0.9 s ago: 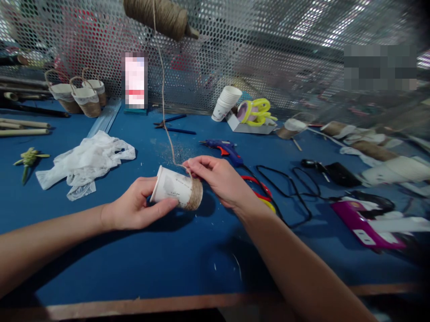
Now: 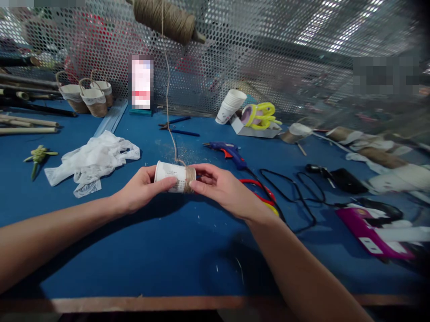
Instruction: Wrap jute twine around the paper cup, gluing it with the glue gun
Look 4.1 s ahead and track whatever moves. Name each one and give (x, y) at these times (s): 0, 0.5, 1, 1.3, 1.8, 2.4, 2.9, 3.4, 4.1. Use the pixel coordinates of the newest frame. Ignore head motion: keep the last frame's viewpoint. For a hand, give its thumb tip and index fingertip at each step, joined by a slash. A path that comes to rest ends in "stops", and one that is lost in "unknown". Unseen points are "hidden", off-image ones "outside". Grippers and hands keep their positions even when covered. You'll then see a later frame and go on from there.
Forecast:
white paper cup partly wrapped in twine: (175, 178) (172, 180) (176, 185) (174, 189) (173, 189) (171, 183) stops
blue hot glue gun: (228, 151) (228, 151) (228, 151) (228, 151) (228, 151) (228, 151) (234, 161) (230, 184) (229, 188)
jute twine strand: (169, 128) (166, 130) (168, 129) (163, 131) (165, 129) (163, 121) (162, 125) stops
left hand: (178, 180)/(180, 175) (178, 171)/(178, 175) (181, 188)/(184, 188) (182, 182)/(181, 193) (181, 182)/(180, 193) (176, 181)/(176, 189) (175, 175)/(174, 184) (176, 174)/(177, 180) (176, 174)/(177, 180)
right hand: (190, 183)/(186, 170) (189, 192)/(184, 169) (192, 181)/(181, 177) (189, 187)/(174, 185) (190, 184)/(175, 184) (228, 153)/(229, 152) (223, 177)/(221, 177) (215, 196)/(234, 209) (217, 198)/(218, 202)

